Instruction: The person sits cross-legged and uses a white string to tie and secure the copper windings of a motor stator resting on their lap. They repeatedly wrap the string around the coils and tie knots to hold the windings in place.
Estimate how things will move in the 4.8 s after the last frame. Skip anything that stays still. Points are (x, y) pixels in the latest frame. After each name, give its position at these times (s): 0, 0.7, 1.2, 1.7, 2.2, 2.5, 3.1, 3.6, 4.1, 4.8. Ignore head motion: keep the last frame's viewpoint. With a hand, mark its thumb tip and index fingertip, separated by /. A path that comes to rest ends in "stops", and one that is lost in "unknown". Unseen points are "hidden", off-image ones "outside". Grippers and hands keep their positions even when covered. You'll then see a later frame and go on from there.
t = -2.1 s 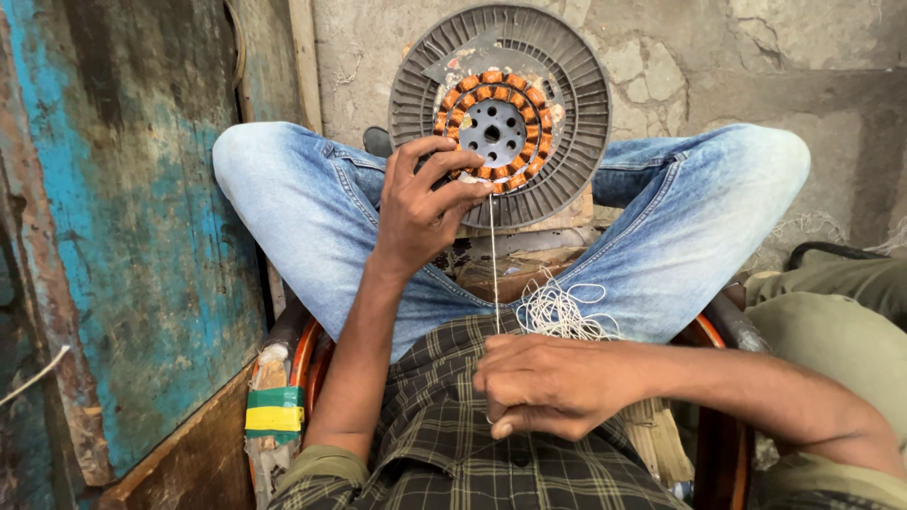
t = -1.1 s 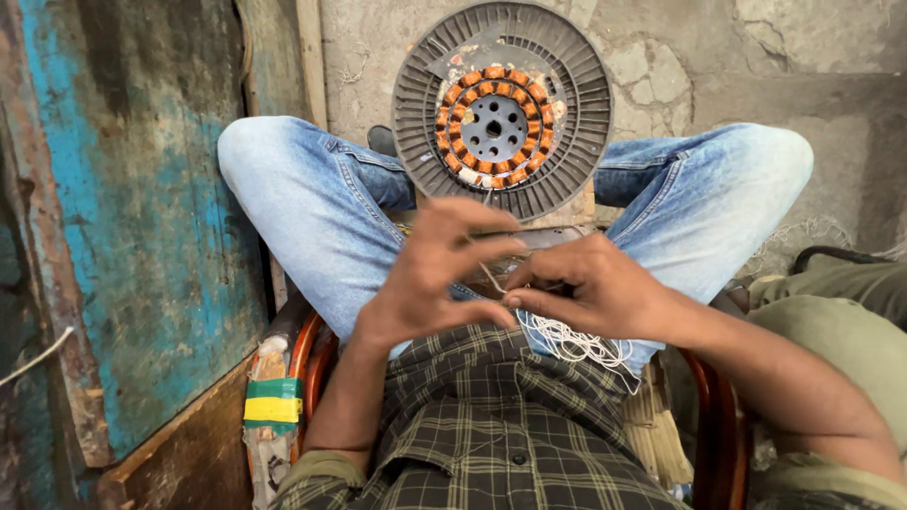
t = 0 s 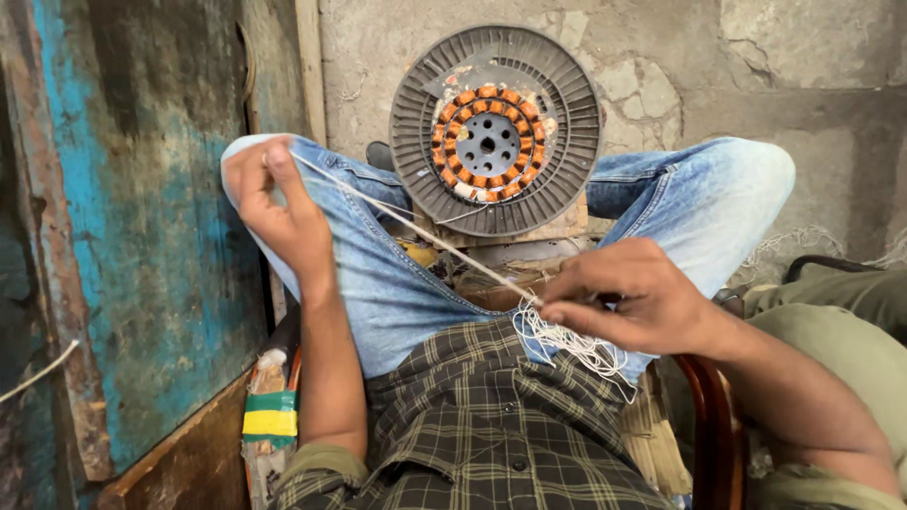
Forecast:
white string: (560, 334) (555, 323) (560, 322) (556, 326) (493, 207) (529, 251) (484, 197) (433, 167) (422, 149) (422, 147)
left hand: (280, 148)/(295, 147) (334, 155)/(297, 130) (368, 148)/(371, 143) (496, 224)/(485, 209) (512, 227)/(496, 168) (486, 218)/(483, 204) (512, 208)/(513, 155) (419, 171)/(393, 127) (339, 134)/(329, 126) (387, 168)/(326, 127)
right hand: (548, 316)/(544, 304) (527, 273)/(522, 267) (524, 227)/(522, 227) (519, 222)/(512, 220) (507, 239)/(506, 238) (496, 206)/(488, 208) (494, 196)/(488, 200) (484, 185)/(482, 188) (502, 176)/(501, 178) (505, 171)/(502, 165)

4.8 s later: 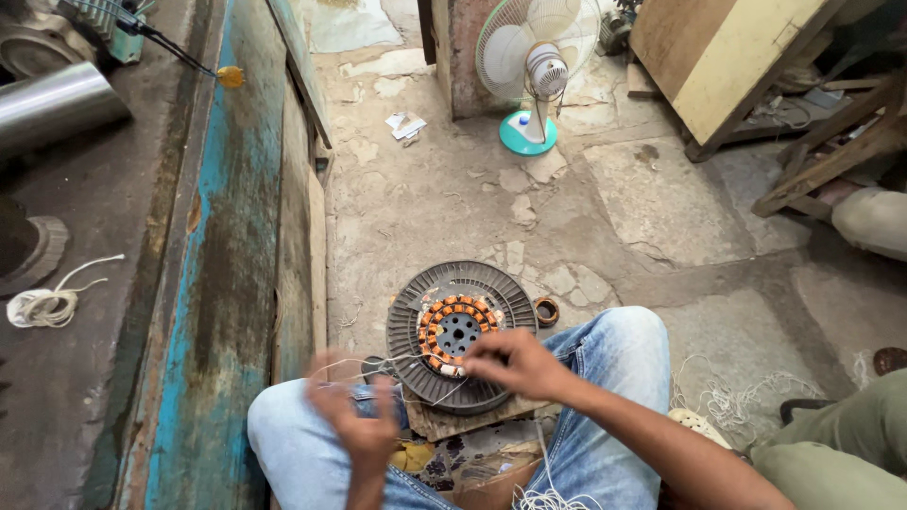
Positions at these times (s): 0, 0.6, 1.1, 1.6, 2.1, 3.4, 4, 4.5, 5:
white string: (404, 360) (415, 365) (392, 358) (411, 369) (525, 419) (462, 404) (568, 453) (453, 389) (431, 361)
left hand: (379, 379)/(333, 357) (386, 373)/(351, 350) (322, 371)/(304, 360) (354, 372)/(365, 371) (455, 407)/(458, 390) (473, 412)/(464, 383) (474, 415)/(461, 384) (459, 407)/(437, 370) (398, 375)/(374, 350)
right hand: (469, 368)/(467, 364) (477, 368)/(473, 364) (475, 370)/(471, 364) (479, 372)/(477, 370) (476, 398)/(475, 393) (476, 403)/(473, 393) (480, 402)/(478, 392) (476, 393)/(477, 387) (496, 355)/(491, 354)

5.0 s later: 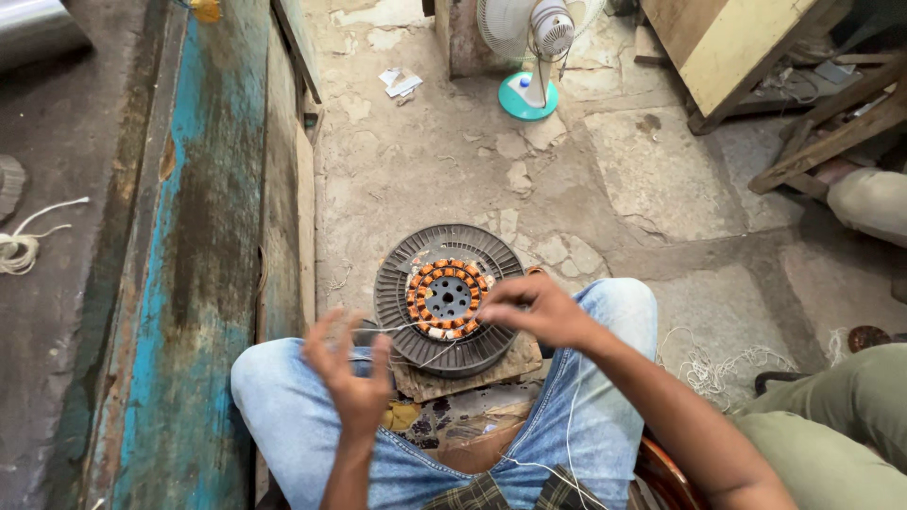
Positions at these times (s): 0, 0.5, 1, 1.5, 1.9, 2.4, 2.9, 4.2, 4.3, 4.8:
white string: (418, 324) (404, 312) (418, 338) (444, 357) (438, 335) (443, 333) (457, 357) (453, 350) stops
left hand: (384, 336)/(361, 312) (303, 328)/(305, 324) (361, 339)/(376, 340) (438, 359)/(437, 353) (421, 352)/(403, 321) (406, 360)/(418, 353) (447, 369)/(438, 354) (465, 362)/(444, 351) (462, 361)/(446, 350) (452, 355)/(444, 349)
right hand: (484, 320)/(480, 319) (493, 298)/(488, 300) (475, 342)/(475, 344) (461, 364)/(460, 356) (470, 344)/(469, 337) (487, 307)/(484, 295) (487, 299)/(478, 291) (475, 314)/(474, 310) stops

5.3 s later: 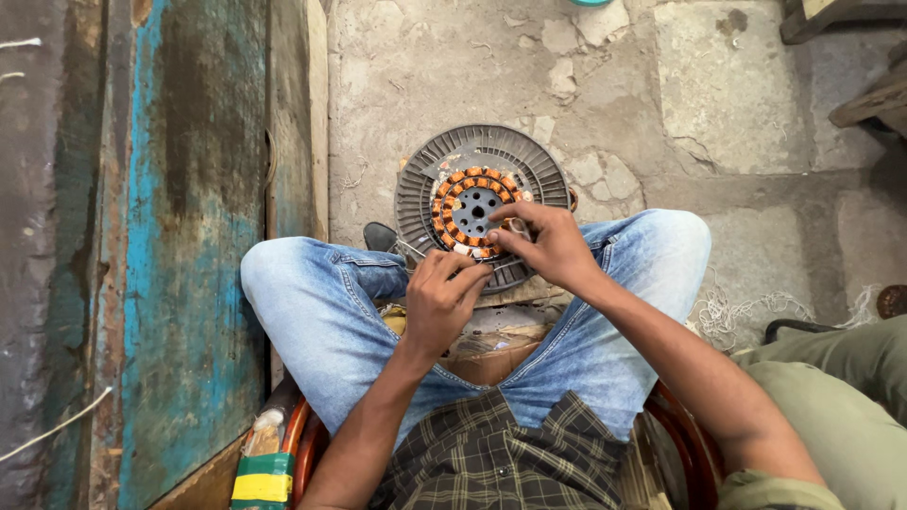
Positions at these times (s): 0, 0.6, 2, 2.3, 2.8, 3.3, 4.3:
white string: (479, 261) (465, 303) (487, 289) (491, 296) (493, 302) (502, 312) (545, 390)
left hand: (486, 279)/(486, 268) (492, 318)/(495, 306) (501, 331)/(508, 322) (486, 290)/(494, 287) (498, 331)/(512, 321) (489, 298)/(497, 300) (490, 305)/(498, 303)
right hand: (493, 238)/(494, 220) (487, 298)/(468, 274) (499, 284)/(497, 280) (511, 289)/(503, 286) (500, 280)/(506, 289) (511, 319)/(506, 315) (509, 366)/(506, 359)

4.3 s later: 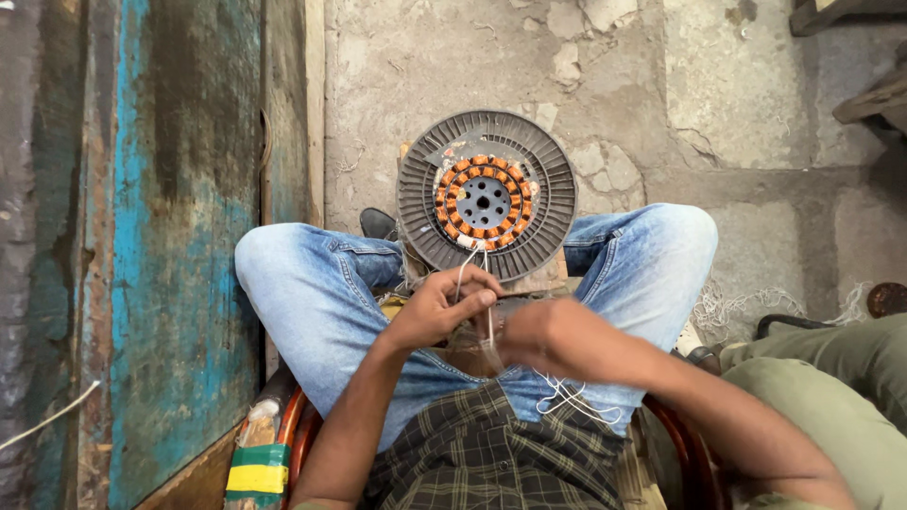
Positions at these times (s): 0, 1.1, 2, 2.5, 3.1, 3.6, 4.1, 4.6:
white string: (546, 385) (527, 376) (522, 373) (567, 395) (570, 395) (570, 397) (574, 404) (567, 395)
left hand: (492, 298)/(500, 296) (500, 302)/(509, 313) (501, 314)/(512, 308) (501, 387)/(520, 381) (489, 332)/(513, 315) (503, 344)/(506, 350) (487, 309)/(505, 299) (506, 394)/(519, 399)
right hand: (510, 360)/(507, 353) outside/(572, 483) (592, 505)/(585, 496) (501, 289)/(491, 284) (501, 302)/(495, 297) (503, 304)/(512, 310) (532, 393)/(531, 392) (494, 292)/(495, 278)

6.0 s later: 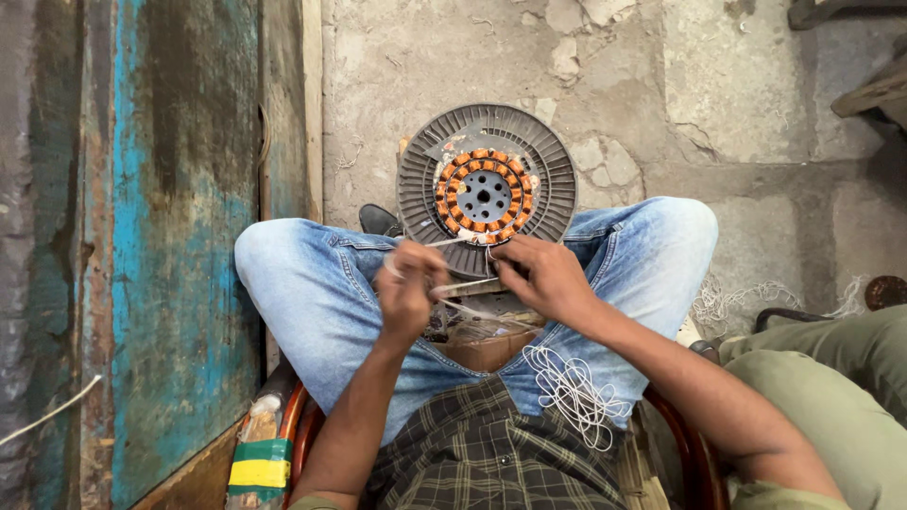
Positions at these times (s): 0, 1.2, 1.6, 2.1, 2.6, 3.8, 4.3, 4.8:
white string: (570, 390) (589, 417) (572, 393) (570, 389) (569, 385) (568, 386) (580, 413) (571, 392)
left hand: (427, 261)/(452, 271) (487, 278)/(496, 277) (497, 313)/(500, 319) (491, 291)/(498, 305) (503, 344)/(506, 350) (504, 360)/(505, 361) (501, 316)/(507, 323) (492, 294)/(503, 307)
right hand: (499, 266)/(497, 257) (516, 426)/(497, 430) (508, 348)/(507, 346) (517, 329)/(509, 326) (503, 276)/(501, 271) (491, 290)/(488, 283) (531, 414)/(538, 407) (523, 350)/(518, 347)

